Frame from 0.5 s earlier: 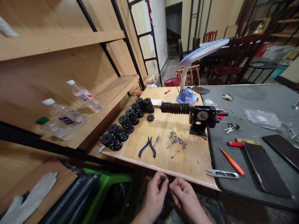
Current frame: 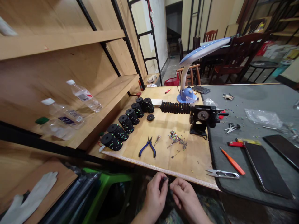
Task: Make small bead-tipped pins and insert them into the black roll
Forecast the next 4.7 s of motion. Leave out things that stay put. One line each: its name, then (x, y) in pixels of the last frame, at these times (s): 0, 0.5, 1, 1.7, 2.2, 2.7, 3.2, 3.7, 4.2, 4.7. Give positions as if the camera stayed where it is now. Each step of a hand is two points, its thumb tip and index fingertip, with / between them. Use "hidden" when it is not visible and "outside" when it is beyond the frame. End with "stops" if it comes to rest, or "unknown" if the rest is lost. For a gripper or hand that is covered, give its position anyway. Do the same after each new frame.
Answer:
wire bundle of small beads with white stem: (165, 180) (167, 182) (168, 181) (166, 184) (163, 177) (154, 175) (163, 183) (163, 186) (163, 183) (167, 181)
left hand: (167, 180)/(168, 184) (168, 183)/(170, 185) (170, 184)/(172, 187) (170, 184)/(170, 187) (168, 177)/(168, 178) (158, 169)/(158, 172) (169, 177)/(168, 178) (168, 182)/(168, 181) (168, 177)/(166, 178) (168, 181)/(168, 184)
right hand: (170, 181)/(173, 189) (171, 179)/(173, 187) (174, 176)/(175, 182) (174, 175)/(175, 182) (170, 183)/(173, 188) (176, 182)/(179, 188) (176, 186)/(176, 193) (175, 185)/(176, 192) (176, 187)/(176, 193) (170, 185)/(166, 184)

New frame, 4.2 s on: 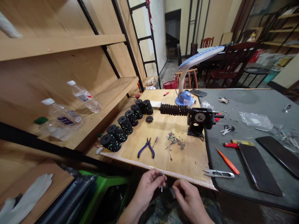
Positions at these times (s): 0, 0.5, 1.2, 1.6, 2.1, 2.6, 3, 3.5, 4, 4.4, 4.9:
wire bundle of small beads with white stem: (162, 183) (166, 181) (165, 189) (167, 190) (168, 190) (170, 189) (169, 188) (171, 188) (168, 186) stops
left hand: (166, 176)/(165, 178) (167, 181)/(167, 184) (170, 181)/(167, 184) (172, 182)/(167, 187) (172, 183)/(169, 187) (173, 181)/(169, 186) (172, 179)/(171, 184) (172, 178)/(171, 181) (171, 177)/(170, 183) stops
right hand: (174, 187)/(174, 193) (168, 185)/(164, 184) (174, 175)/(174, 180) (172, 175)/(172, 180) (171, 176)/(172, 181) (172, 176)/(172, 183) (172, 177)/(172, 185) (173, 177)/(173, 184) (175, 179)/(175, 186) stops

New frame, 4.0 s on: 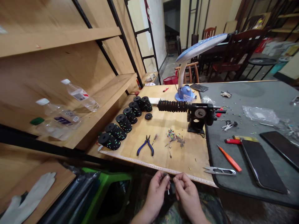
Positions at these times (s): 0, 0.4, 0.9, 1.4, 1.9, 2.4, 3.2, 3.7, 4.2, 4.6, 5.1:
wire bundle of small beads with white stem: (168, 184) (167, 184) (167, 183) (168, 180) (168, 182) (170, 185) (169, 181) (169, 179) (165, 175) (162, 171) (144, 152)
left hand: (171, 175)/(169, 180) (171, 175)/(169, 181) (171, 176)/(169, 182) (171, 179)/(172, 183) (173, 182)/(172, 186) (176, 188)/(173, 186) (175, 181)/(173, 184) (175, 178)/(174, 182) (169, 174)/(169, 173) (167, 170)/(167, 170) (147, 153)/(148, 151)
right hand: (174, 177)/(174, 184) (173, 177)/(173, 185) (173, 177)/(174, 185) (173, 175)/(172, 180) (176, 171)/(176, 178) (176, 173)/(176, 178) (177, 173)/(177, 178) (176, 173)/(176, 179) (170, 179)/(172, 184) (173, 182)/(175, 187) (177, 177)/(179, 184)

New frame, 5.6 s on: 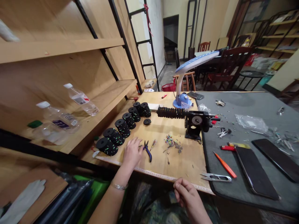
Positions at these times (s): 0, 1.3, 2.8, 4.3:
wire bundle of small gray beads: (166, 150) (165, 152) (167, 180) (163, 180)
left hand: (144, 147)/(145, 143) (168, 160)/(170, 162) (171, 184)/(169, 185) (168, 183)/(165, 186)
right hand: (175, 181)/(176, 188) (178, 173)/(179, 181) (172, 176)/(172, 183) (167, 187)/(170, 196)

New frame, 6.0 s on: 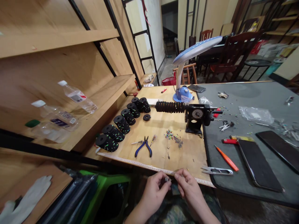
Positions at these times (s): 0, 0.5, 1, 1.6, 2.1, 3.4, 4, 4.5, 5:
silver thread snips: (217, 170) (217, 170) (217, 170) (217, 170) (217, 170) (217, 170) (217, 170) (211, 169) (200, 181)
wire bundle of small gray beads: (167, 180) (167, 179) (163, 176) (142, 172) (129, 171) hidden (155, 144) stops
left hand: (170, 181)/(170, 185) (171, 182)/(171, 186) (171, 179)/(168, 183) (151, 177)/(149, 181) (137, 175)/(137, 179) (159, 151)/(162, 148) (178, 166)/(177, 170) (179, 167)/(176, 171) (179, 172)/(178, 178)
right hand: (175, 172)/(176, 178) (177, 170)/(178, 177) (170, 177)/(171, 180) (168, 169)/(167, 173) (171, 157)/(168, 159) (178, 166)/(178, 169) (179, 169)/(177, 171) (220, 173)/(212, 171) (200, 179)/(200, 183)

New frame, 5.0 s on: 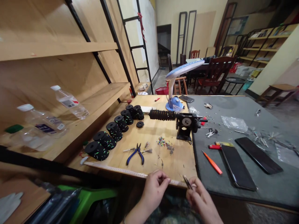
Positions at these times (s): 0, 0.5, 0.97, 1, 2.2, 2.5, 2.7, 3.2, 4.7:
silver thread snips: (188, 184) (177, 186) (177, 186) (177, 186) (210, 176) stops
left hand: (169, 178)/(169, 183) (170, 180)/(170, 185) (170, 181)/(171, 187) (170, 182)/(170, 188) (169, 192)/(171, 198) (163, 183)/(162, 191) (156, 178)/(156, 184) (125, 176)/(124, 185) (144, 192)/(141, 174)
right hand: (189, 183)/(189, 187) (179, 183)/(174, 193) (178, 183)/(175, 193) (178, 183)/(174, 193) (184, 177)/(181, 174) (166, 180)/(160, 178) (160, 184)/(157, 186) (155, 177)/(155, 185) (145, 174)/(145, 179)

